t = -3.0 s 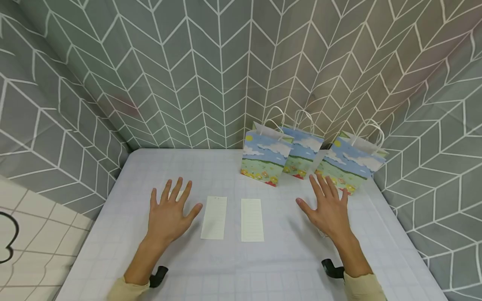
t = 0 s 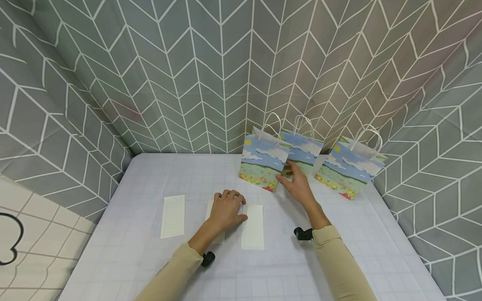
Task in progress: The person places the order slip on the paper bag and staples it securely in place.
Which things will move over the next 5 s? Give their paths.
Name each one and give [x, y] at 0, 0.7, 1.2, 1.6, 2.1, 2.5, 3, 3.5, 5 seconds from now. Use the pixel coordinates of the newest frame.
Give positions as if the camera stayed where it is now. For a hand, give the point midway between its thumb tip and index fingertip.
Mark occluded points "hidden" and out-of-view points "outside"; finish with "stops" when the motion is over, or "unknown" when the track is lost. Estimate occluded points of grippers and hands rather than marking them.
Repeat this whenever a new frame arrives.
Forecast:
paper gift bag with landscape print: [264, 161] [264, 165] [261, 171] [260, 176] [259, 180] [257, 184] [255, 189] [254, 190] [254, 194]
white paper order slip: [252, 227] [254, 230] [256, 217] [258, 200] [257, 197] [257, 190] [257, 190] [256, 190] [252, 190]
left hand: [244, 213] [246, 211] [249, 200] [249, 193] [249, 187] [247, 182] [246, 180] [245, 178] [245, 172]
right hand: [281, 168] [281, 171] [278, 177] [276, 181] [276, 185] [276, 188] [274, 194] stops

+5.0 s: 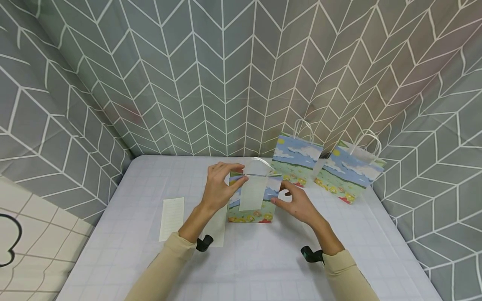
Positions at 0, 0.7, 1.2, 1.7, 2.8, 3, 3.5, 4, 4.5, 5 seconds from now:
right hand: [273, 197] [267, 182] [266, 182] [266, 182] [281, 185] [288, 191] [308, 208] [324, 225] [326, 235] [322, 238]

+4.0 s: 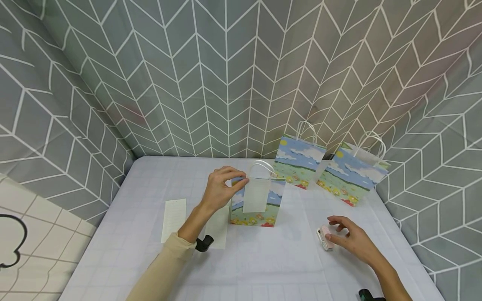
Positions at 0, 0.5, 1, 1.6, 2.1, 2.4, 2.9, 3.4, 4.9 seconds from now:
small pink stapler: [325, 239] [325, 238] [324, 238] [322, 239] [319, 238] [317, 231] [313, 216] [306, 195] [283, 168]
right hand: [327, 227] [329, 237] [325, 241] [323, 241] [320, 239] [316, 232] [311, 218] [305, 197] [281, 168]

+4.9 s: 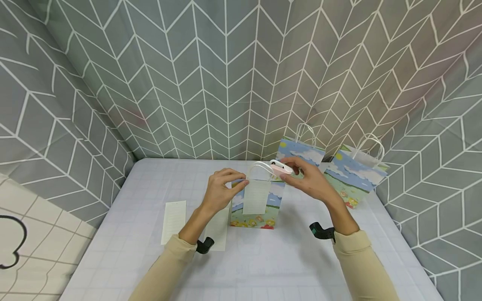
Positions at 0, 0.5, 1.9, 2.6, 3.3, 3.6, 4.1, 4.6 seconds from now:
small pink stapler: [282, 169] [269, 169] [261, 175] stops
right hand: [280, 170] [274, 168] [261, 174] [259, 175] [257, 175] [256, 175] [256, 175] [258, 181]

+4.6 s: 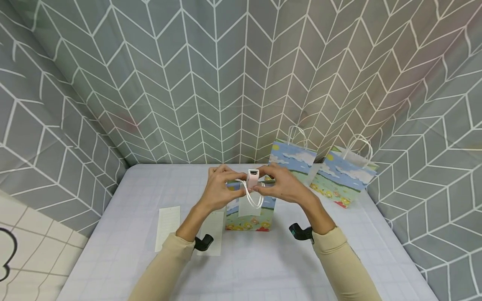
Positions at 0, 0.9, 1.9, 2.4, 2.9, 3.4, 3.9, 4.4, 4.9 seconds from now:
paper gift bag with landscape print: [251, 205] [250, 205] [251, 206] [250, 206] [250, 206] [250, 205] [250, 205] [249, 202] [242, 194]
white paper order slip: [250, 201] [250, 202] [249, 203] [249, 202] [249, 202] [250, 201] [249, 200] [248, 198] [242, 189]
small pink stapler: [253, 177] [252, 178] [252, 177] [253, 178] [253, 178] [255, 174] [262, 168] [271, 167] [286, 173]
left hand: [246, 185] [247, 185] [247, 186] [247, 186] [246, 186] [241, 186] [240, 185] [239, 183] [231, 177]
right hand: [251, 184] [251, 185] [251, 186] [252, 185] [252, 184] [253, 181] [261, 174] [270, 174] [289, 181]

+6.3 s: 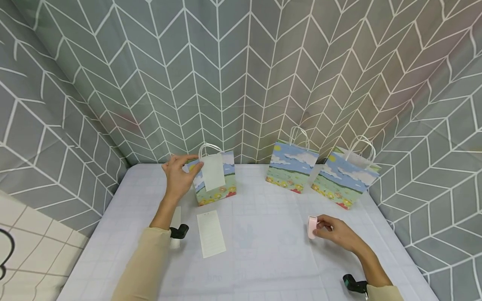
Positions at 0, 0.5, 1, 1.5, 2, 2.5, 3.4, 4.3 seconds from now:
paper gift bag with landscape print: [214, 178] [196, 171] [184, 173] [180, 173] stops
white paper order slip: [213, 172] [195, 165] [183, 166] [178, 166] stops
small pink stapler: [313, 227] [320, 232] [326, 233] stops
left hand: [198, 160] [177, 155] [164, 156] [159, 156] [159, 156] [153, 156] [194, 189] [201, 223]
right hand: [313, 229] [320, 231] [326, 232] [329, 230] [330, 228] [329, 216] [315, 187] [310, 178]

